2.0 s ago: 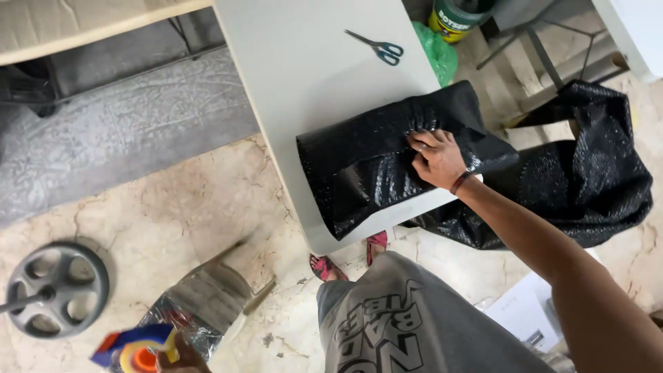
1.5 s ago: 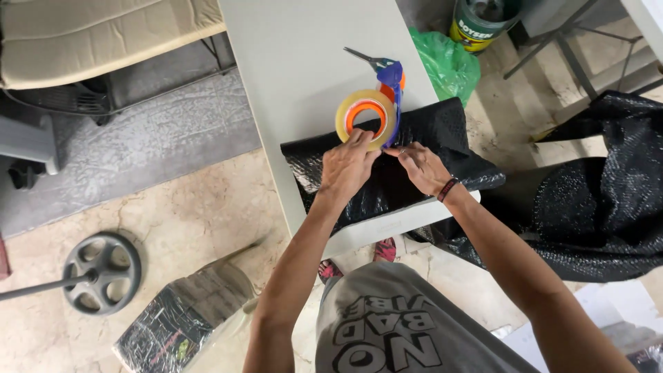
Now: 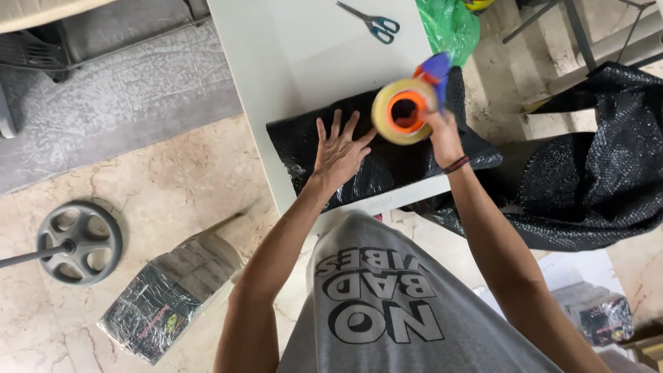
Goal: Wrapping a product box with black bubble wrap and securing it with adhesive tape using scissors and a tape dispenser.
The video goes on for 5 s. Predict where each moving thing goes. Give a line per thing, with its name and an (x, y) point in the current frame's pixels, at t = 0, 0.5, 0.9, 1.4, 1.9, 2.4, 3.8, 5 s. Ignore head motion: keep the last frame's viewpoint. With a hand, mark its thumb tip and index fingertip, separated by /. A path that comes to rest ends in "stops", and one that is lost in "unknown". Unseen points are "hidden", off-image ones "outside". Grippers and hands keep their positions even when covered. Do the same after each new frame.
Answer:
blue and orange tape dispenser with tape roll: (410, 104) (434, 152) (410, 163) (395, 141) (403, 173) (405, 183) (407, 198) (407, 209)
box wrapped in black bubble wrap: (375, 148) (367, 141) (358, 147) (352, 146) (352, 145) (356, 143) (366, 148) (374, 143)
left hand: (369, 148)/(374, 130) (362, 149)/(380, 137) (359, 152)/(384, 144) (365, 154)/(384, 141) (356, 150)/(380, 139) (357, 155)/(384, 126) (399, 138)/(400, 105) (387, 186)/(389, 183)
right hand: (423, 112)/(421, 110) (449, 152)/(439, 145) (412, 152)/(411, 149) (381, 137)/(394, 111) (392, 168)/(398, 147) (392, 175)/(410, 152) (400, 197)/(411, 169) (408, 233)/(411, 194)

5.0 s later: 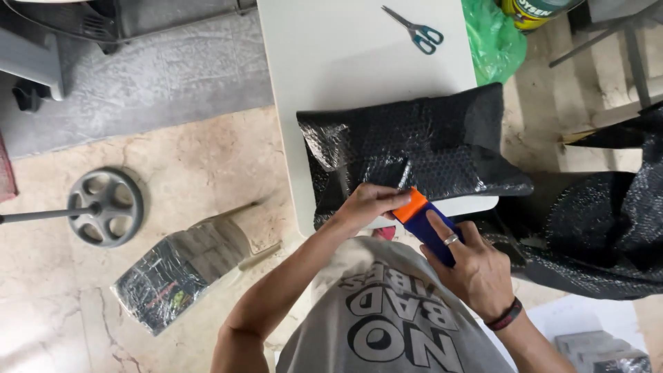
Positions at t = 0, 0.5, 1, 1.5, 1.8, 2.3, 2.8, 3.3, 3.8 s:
blue and orange tape dispenser with tape roll: (427, 226) (381, 203) (370, 210) (389, 173) (382, 182) (370, 187) (365, 186) stops
box wrapped in black bubble wrap: (402, 155) (402, 155) (402, 155) (400, 144) (398, 149) (390, 153) stops
left hand: (410, 199)/(412, 196) (373, 166)/(378, 169) (358, 154)/(353, 170) (362, 123)/(357, 124) (362, 141)/(351, 136) (353, 141)/(356, 125) (335, 151)/(350, 141) (343, 154)/(366, 152) (342, 162)/(368, 144)
right hand: (425, 250)/(434, 211) (376, 224)/(387, 188) (362, 228)/(384, 192) (373, 147)/(386, 145) (365, 161)/(382, 155) (359, 173)/(375, 160) (359, 183)/(374, 163) stops

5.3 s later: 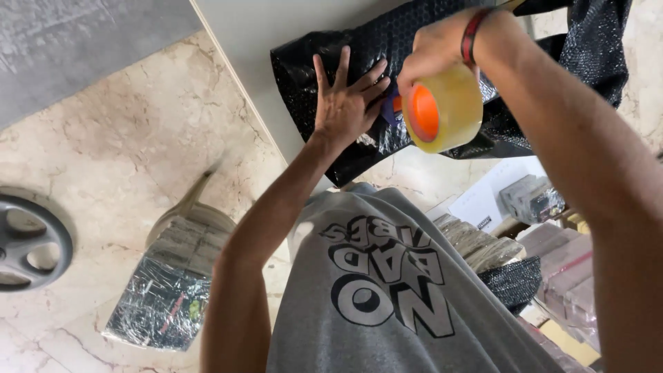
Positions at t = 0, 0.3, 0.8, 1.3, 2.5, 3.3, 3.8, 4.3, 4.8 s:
blue and orange tape dispenser with tape roll: (435, 107) (471, 133) (551, 161) (555, 143) (521, 71) (619, 58) (650, 37) (579, 80) (579, 75)
box wrapped in black bubble wrap: (381, 88) (384, 82) (421, 76) (487, 72) (427, 64) (407, 66) (424, 68) (425, 61) (425, 61)
left hand: (388, 101)/(390, 80) (399, 112)/(389, 77) (393, 153)/(352, 116) (532, 121)/(511, 112) (478, 81)/(493, 31) (488, 84)/(493, 32) (523, 85)/(518, 74) (532, 86)/(508, 86) (495, 87)/(489, 87)
right hand: (400, 96)/(430, 95) (434, 128)/(450, 131) (544, 170)/(542, 136) (550, 169)/(564, 136) (517, 92)/(524, 61) (581, 56)/(592, 61) (658, 60)/(644, 6) (591, 94)/(574, 77) (599, 87)/(579, 69)

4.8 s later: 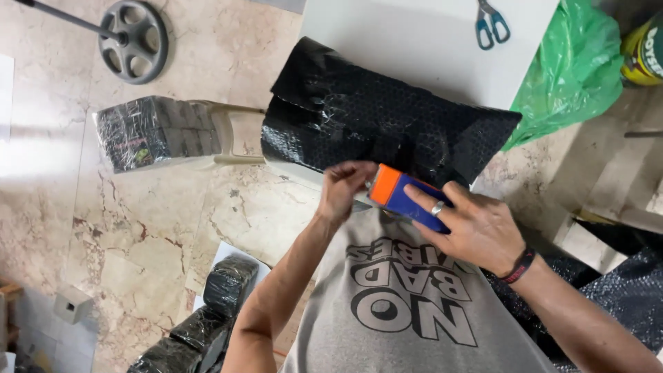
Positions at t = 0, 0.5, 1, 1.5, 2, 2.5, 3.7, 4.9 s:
blue and orange tape dispenser with tape roll: (410, 199) (389, 148) (382, 141) (415, 151) (475, 179) (493, 178) (372, 178) (412, 162)
box wrapped in black bubble wrap: (381, 124) (381, 124) (383, 120) (380, 130) (376, 128) (372, 125) (386, 138) (386, 138)
left hand: (376, 168)/(376, 166) (310, 104)/(311, 106) (288, 111)/(271, 96) (375, 117)/(366, 83) (390, 121)/(374, 83) (446, 164)/(429, 109) (366, 161)/(367, 154) (279, 66)/(312, 85)
right hand: (420, 225)/(410, 192) (392, 166)/(393, 143) (380, 163)/(395, 149) (422, 176)/(411, 139) (480, 201)/(473, 166) (449, 174)/(464, 150) (375, 205)/(373, 174) (421, 144)/(430, 126)

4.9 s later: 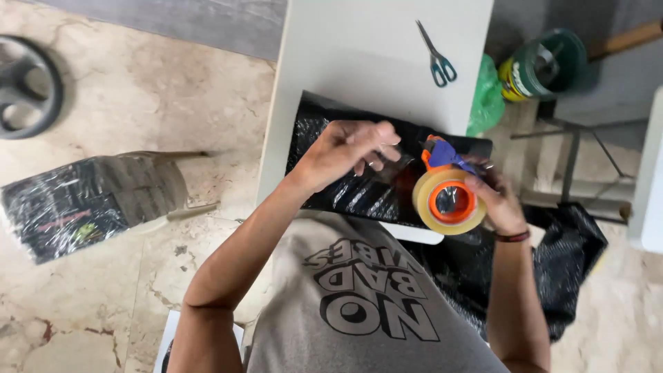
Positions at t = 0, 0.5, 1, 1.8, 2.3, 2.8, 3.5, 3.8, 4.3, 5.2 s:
blue and orange tape dispenser with tape roll: (449, 191) (424, 182) stops
left hand: (389, 128)/(400, 139) (349, 125)/(380, 160) (317, 169)/(313, 160) (330, 156)/(330, 153) (333, 165)/(333, 157) (326, 165)/(328, 159) (323, 165)/(308, 154) (311, 161)/(306, 152) (343, 166)/(323, 155) (339, 167)/(318, 165)
right hand: (461, 175)/(458, 157) (381, 182)/(376, 170) (294, 167)/(300, 165) (302, 152)/(317, 155) (297, 133)/(293, 133) (310, 150)/(314, 145) (310, 155)/(319, 154) (316, 154)/(325, 153) (309, 150)/(319, 149) (322, 154)/(331, 149)

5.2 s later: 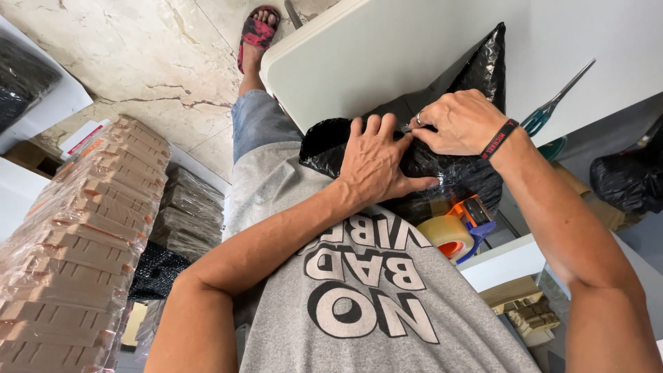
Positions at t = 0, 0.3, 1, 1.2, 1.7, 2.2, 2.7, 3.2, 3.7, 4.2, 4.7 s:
blue and orange tape dispenser with tape roll: (455, 231) (455, 231) (455, 231) (455, 231) (455, 231) (455, 231) (455, 231) (455, 231) (436, 228) (455, 293) (449, 312)
box wrapped in black bubble wrap: (420, 157) (418, 157) (417, 158) (418, 157) (415, 144) (419, 154) (420, 154) (431, 162) (464, 215) (470, 252) (470, 252)
left hand: (431, 186)/(405, 144) (431, 188)/(414, 106) (420, 190)/(409, 126) (418, 193)/(406, 133) (387, 183)/(394, 142) (354, 99)/(368, 78) (409, 129)/(438, 108) (427, 121)/(458, 105) (509, 221)/(454, 205) (477, 292)/(470, 267) (471, 268)/(471, 255)
right hand: (417, 132)/(424, 129) (415, 134)/(423, 128) (425, 147)/(436, 147) (427, 159)/(431, 154) (447, 111)/(433, 102) (432, 140)/(434, 143) (441, 124)/(441, 113) (521, 175)/(526, 153) (449, 232)/(477, 232) (433, 306)/(473, 308) (429, 331)/(458, 323)

